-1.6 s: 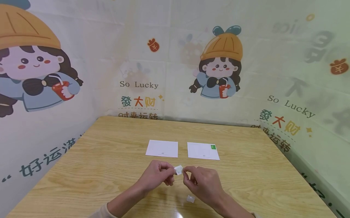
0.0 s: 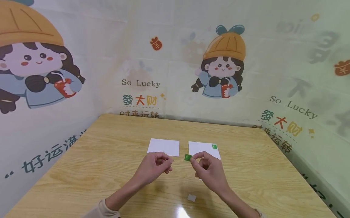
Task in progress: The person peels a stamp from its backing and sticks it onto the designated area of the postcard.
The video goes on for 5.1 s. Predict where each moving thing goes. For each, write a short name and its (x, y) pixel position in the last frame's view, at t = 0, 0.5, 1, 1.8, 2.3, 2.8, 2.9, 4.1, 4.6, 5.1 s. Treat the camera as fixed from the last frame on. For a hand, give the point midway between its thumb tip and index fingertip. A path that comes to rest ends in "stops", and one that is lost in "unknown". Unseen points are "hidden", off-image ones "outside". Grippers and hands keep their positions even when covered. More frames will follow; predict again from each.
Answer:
green postage stamp: (188, 157) (186, 154) (185, 149) (181, 146) (180, 144) (178, 144) stops
left hand: (172, 164) (163, 157) (160, 150) (158, 147) (157, 148) (157, 148) (157, 148) (156, 151) stops
right hand: (191, 163) (189, 159) (188, 155) (183, 150) (183, 148) (181, 147) stops

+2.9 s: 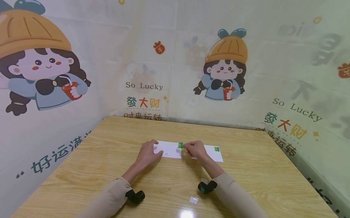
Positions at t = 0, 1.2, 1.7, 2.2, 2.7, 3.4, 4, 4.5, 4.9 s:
right hand: (183, 148) (181, 147) (181, 149) (182, 150) (181, 150) (182, 147) (175, 150) stops

